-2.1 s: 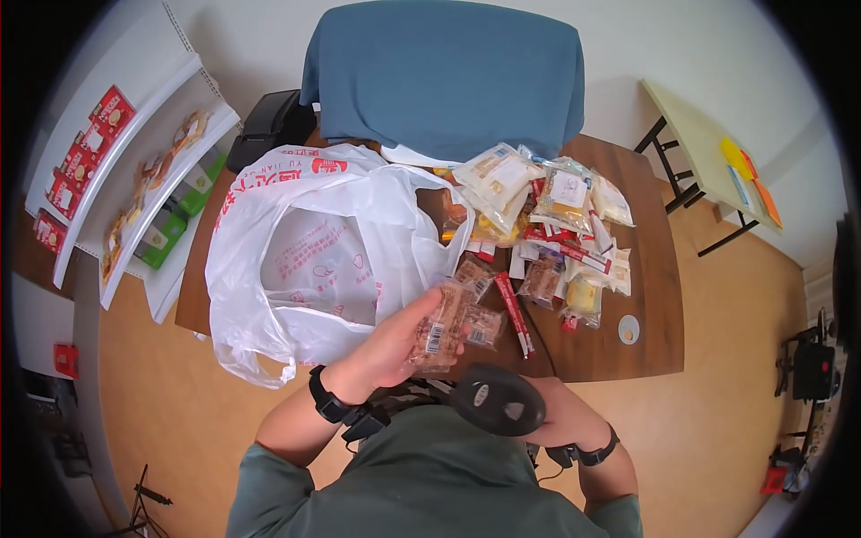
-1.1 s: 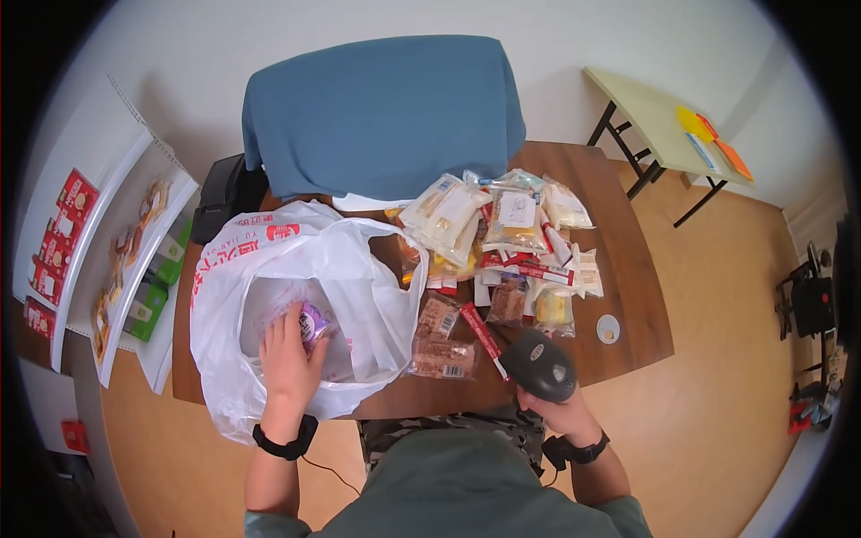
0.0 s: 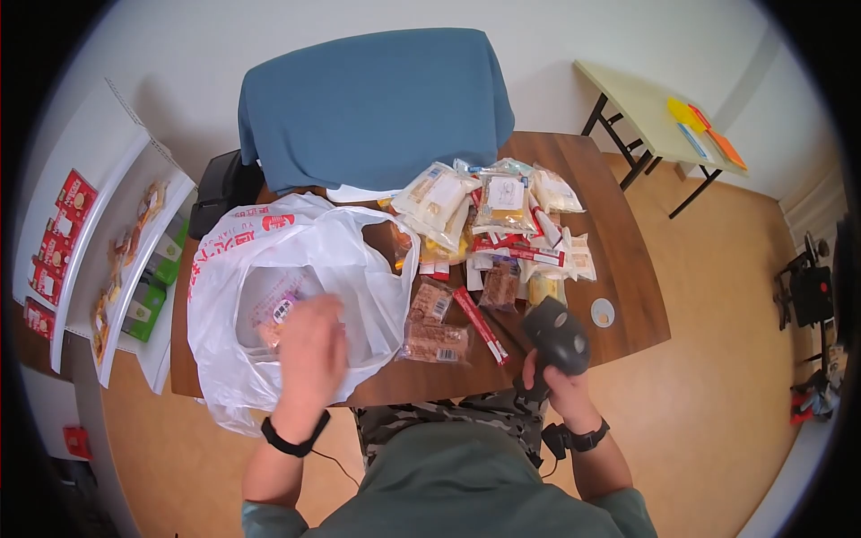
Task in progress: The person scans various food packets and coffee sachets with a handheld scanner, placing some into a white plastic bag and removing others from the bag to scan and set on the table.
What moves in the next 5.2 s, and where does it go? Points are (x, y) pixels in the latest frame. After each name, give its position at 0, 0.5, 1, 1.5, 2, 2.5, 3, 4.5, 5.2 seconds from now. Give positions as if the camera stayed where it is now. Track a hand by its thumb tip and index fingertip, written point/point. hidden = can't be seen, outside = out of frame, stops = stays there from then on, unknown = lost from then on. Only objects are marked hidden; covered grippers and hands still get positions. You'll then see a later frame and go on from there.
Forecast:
black handheld barcode scanner: (556, 338) (572, 340) (547, 353) (521, 333) (522, 322) (512, 337) (525, 321) (504, 315) (522, 308)
red coffee sachet: (480, 324) (487, 329) (477, 301) (346, 312) (309, 328) stops
clear packet of brown snack: (436, 343) (436, 343) (436, 343) (436, 343) (442, 337) (437, 282) (325, 302) hidden (292, 314)
clear packet of brown snack: (430, 301) (430, 301) (430, 301) (430, 301) (430, 301) (430, 301) (430, 301) (331, 284) (247, 283)
left hand: (338, 335)/(339, 305) (484, 342)/(491, 326) (450, 325)/(453, 307) (342, 341)/(335, 326) (427, 365)/(446, 332) (424, 323)/(421, 271) (330, 328)/(304, 295) (339, 312)/(310, 282) (427, 237)/(399, 191)
right hand: (544, 370)/(535, 344) (560, 369)/(551, 341) (531, 389)/(528, 369) (510, 371)/(506, 355) (518, 357)/(516, 351) (512, 372)/(508, 358) (517, 359)/(509, 333) (503, 350)/(500, 341) (516, 344)/(515, 338)

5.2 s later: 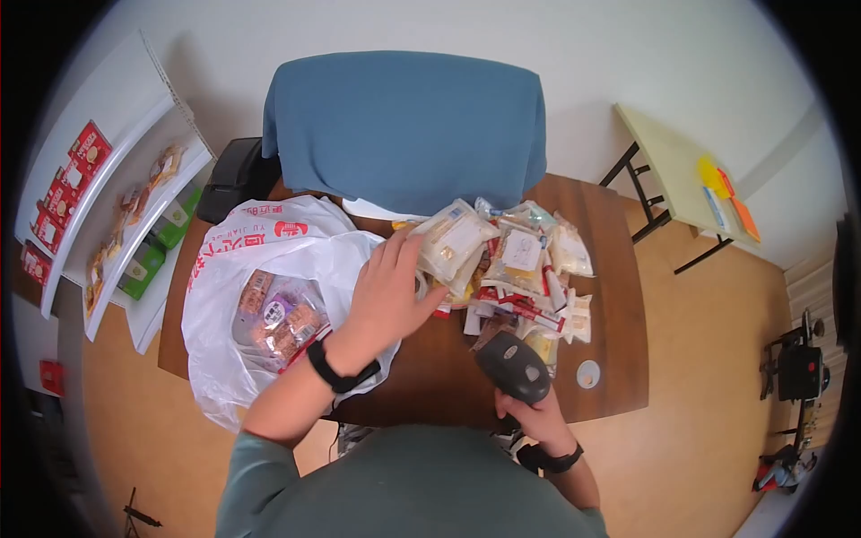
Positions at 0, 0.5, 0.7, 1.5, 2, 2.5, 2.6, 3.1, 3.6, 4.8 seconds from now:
black handheld barcode scanner: (514, 369) (521, 361) (505, 348) (503, 351) (519, 359) (482, 348) (486, 347) (486, 348) (522, 355) (490, 353)
wrapped white sandwich: (452, 238) (457, 261) (448, 301) (283, 297) stops
wrapped white sandwich: (464, 273) (464, 273) (464, 273) (464, 273) (451, 252) (422, 324) (411, 331) (254, 304) stops
wrapped sandwich with white label: (518, 258) (518, 258) (518, 258) (518, 258) (518, 258) (518, 258) (518, 258) (518, 258) (518, 258) (441, 290)
left hand: (437, 286)/(418, 235) (436, 302)/(433, 243) (422, 341)/(428, 289) (416, 323)/(408, 275) (442, 282)/(432, 232) (403, 361)/(408, 314) (393, 367)/(393, 321) (264, 331)/(237, 299) (447, 324)/(448, 297) (405, 279)/(429, 273)
right hand: (501, 401)/(501, 395) (509, 395)/(507, 384) (497, 384)/(485, 360) (494, 384)/(487, 372) (509, 389)/(502, 372) (476, 385)/(467, 365) (477, 383)/(469, 362) (479, 380)/(469, 360) (512, 388)/(504, 368) (482, 389)/(472, 369)

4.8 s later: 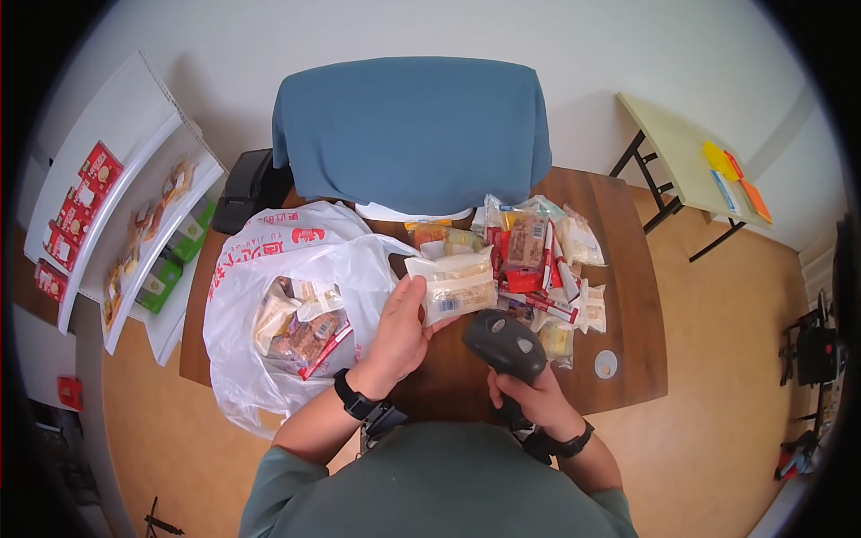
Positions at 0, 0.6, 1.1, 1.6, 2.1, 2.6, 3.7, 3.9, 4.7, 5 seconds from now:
black handheld barcode scanner: (504, 344) (503, 341) (512, 342) (512, 342) (515, 346) (530, 354) (512, 333) (504, 336) (519, 342) (516, 346)
wrapped sandwich with white label: (453, 285) (273, 312) (286, 291) (314, 308) (300, 306) stops
yellow snack packet: (461, 243) (461, 243) (461, 243) (461, 243) (461, 243) (466, 262) (419, 309) (333, 306) hidden hidden
left hand: (419, 276)/(441, 270) (268, 341)/(278, 322) (309, 312)/(308, 306) (309, 292)/(294, 270) (405, 352)/(407, 344) (460, 298)/(469, 264) (376, 314)/(401, 309) (303, 330)/(322, 317) (362, 316)/(371, 307) (458, 323)/(470, 298)
right hand: (498, 380)/(488, 361) (493, 375)/(485, 356) (502, 379)/(496, 356) (499, 379)/(493, 354) (503, 382)/(498, 359) (515, 390)/(511, 363) (502, 368)/(495, 352) (497, 369)/(487, 352) (509, 381)/(499, 348) (506, 385)/(500, 360)

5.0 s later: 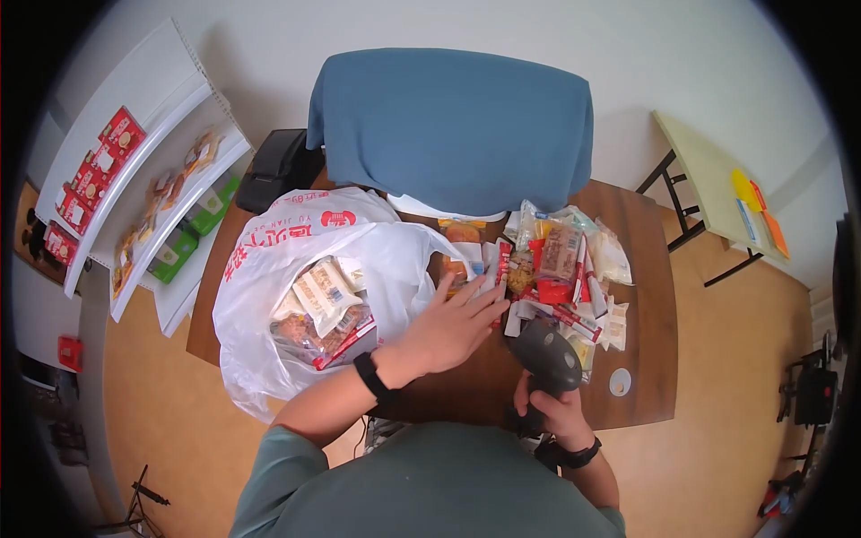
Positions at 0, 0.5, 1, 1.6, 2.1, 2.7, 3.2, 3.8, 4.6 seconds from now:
orange-edged pastry packet: (461, 247) (461, 247) (466, 252) (504, 300) (498, 306) (491, 294) (325, 319) (343, 281) (343, 281)
red coffee sachet: (502, 268) (502, 268) (502, 268) (502, 268) (502, 268) (502, 268) (502, 268) (502, 268) (494, 287)
left hand: (487, 328)/(502, 304) (465, 288)/(443, 265) (456, 269)/(451, 267) (467, 299)/(453, 298) (465, 310)/(456, 319) (465, 318)/(452, 324) (309, 344)/(304, 360) (372, 330)/(368, 320) (481, 331)/(478, 317)

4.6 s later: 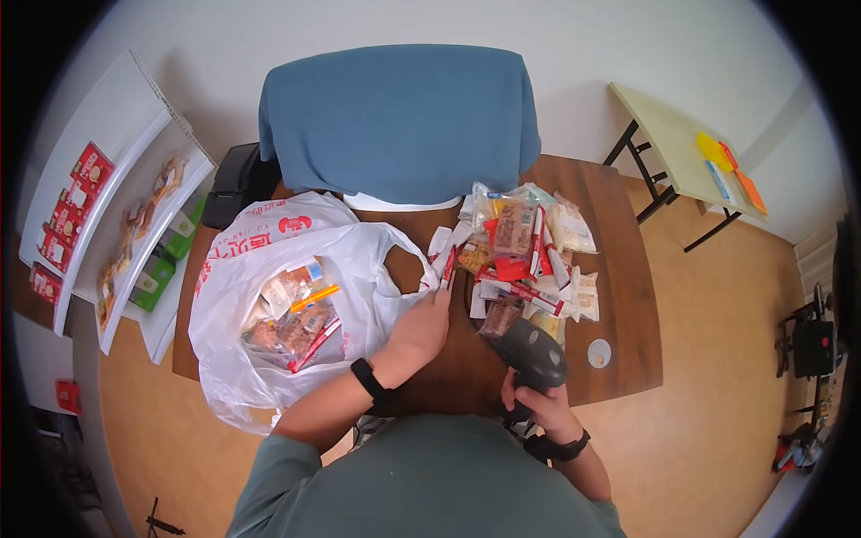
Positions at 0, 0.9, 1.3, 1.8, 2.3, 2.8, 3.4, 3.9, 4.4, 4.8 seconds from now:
black handheld barcode scanner: hidden (478, 370) (483, 366) (482, 359) (500, 358) (513, 361) (502, 356) (500, 350) stops
red coffee sachet: (448, 270) (446, 307) (398, 296) (276, 333) (300, 333) stops
white-labelled coffee sachet: (437, 247) (437, 247) (437, 247) (437, 247) (437, 247) (435, 244) (415, 253) (458, 305) (310, 319) (306, 322)
left hand: (446, 318)/(441, 303) (422, 342)/(430, 323) (379, 332)/(381, 313) (286, 356)/(280, 350) (433, 337)/(440, 324) (435, 270)/(430, 254) (421, 283)/(432, 264) (428, 315)/(446, 310) (302, 332)/(314, 332) (323, 342)/(324, 337)

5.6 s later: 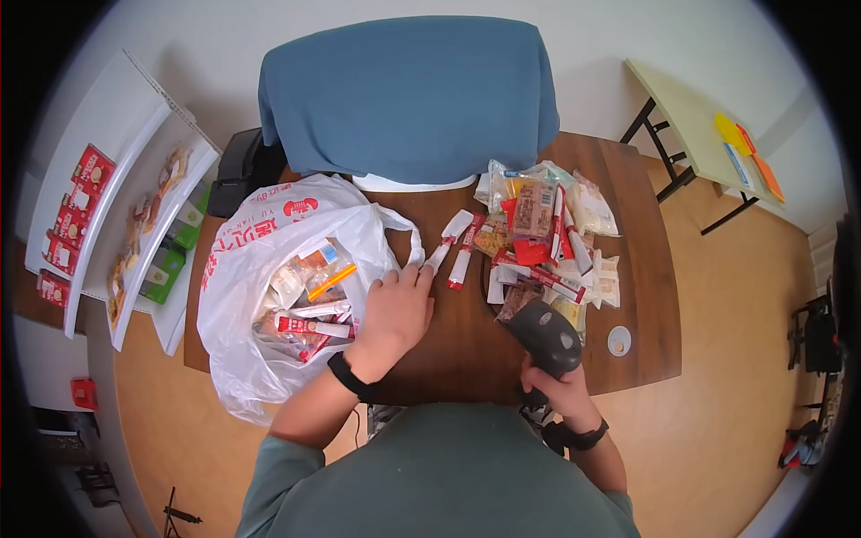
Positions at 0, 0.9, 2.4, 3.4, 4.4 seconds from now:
black handheld barcode scanner: (545, 338) (517, 331) (552, 338) (509, 334) (512, 335)
white-labelled coffee sachet: (447, 242) (449, 296) (312, 309) stops
red coffee sachet: (465, 250) (465, 250) (468, 240) (380, 296) (267, 309)
left hand: (427, 303)/(425, 272) (414, 333)/(408, 339) (463, 281)/(449, 259) (391, 346)/(394, 322) (259, 311)/(265, 301)
right hand: (529, 372)/(528, 355) (507, 365)/(503, 355) (532, 374)/(535, 351) (498, 369)/(492, 359) (498, 373)/(499, 362)

